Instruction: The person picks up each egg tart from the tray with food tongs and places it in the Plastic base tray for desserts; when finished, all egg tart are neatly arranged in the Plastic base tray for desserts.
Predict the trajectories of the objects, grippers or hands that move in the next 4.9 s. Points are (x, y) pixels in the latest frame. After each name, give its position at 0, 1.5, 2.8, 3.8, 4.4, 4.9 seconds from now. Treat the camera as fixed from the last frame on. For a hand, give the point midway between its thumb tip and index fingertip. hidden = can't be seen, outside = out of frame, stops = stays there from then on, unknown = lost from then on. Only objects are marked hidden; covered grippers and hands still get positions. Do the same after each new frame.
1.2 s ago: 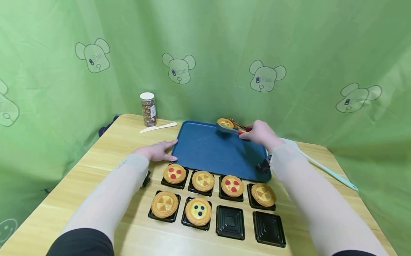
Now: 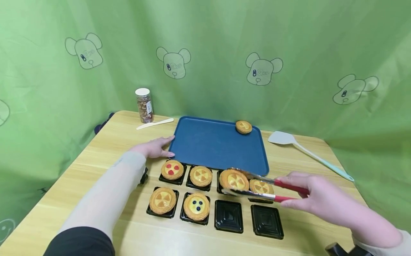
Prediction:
metal tongs with red handles: (266, 188) (259, 218) (257, 126) (253, 134) (271, 124) (299, 151)
egg tart with orange wedges: (234, 181) (230, 213) stops
egg tart with orange wedges: (243, 127) (243, 127) (243, 127) (244, 127) (256, 113) (269, 137)
right hand: (284, 192) (277, 219) (272, 131) (269, 138) (287, 128) (320, 156)

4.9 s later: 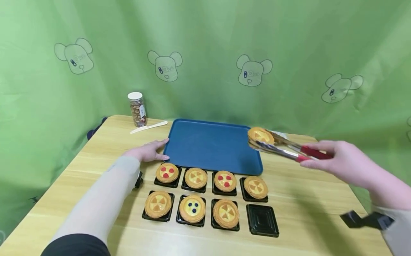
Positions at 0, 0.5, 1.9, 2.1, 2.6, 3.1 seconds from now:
metal tongs with red handles: (290, 149) (310, 208) (298, 231) (305, 222) (308, 156) (290, 159)
egg tart with orange wedges: (261, 137) (271, 190) (263, 218) stops
right hand: (310, 154) (330, 212) (320, 237) (327, 228) (329, 167) (309, 167)

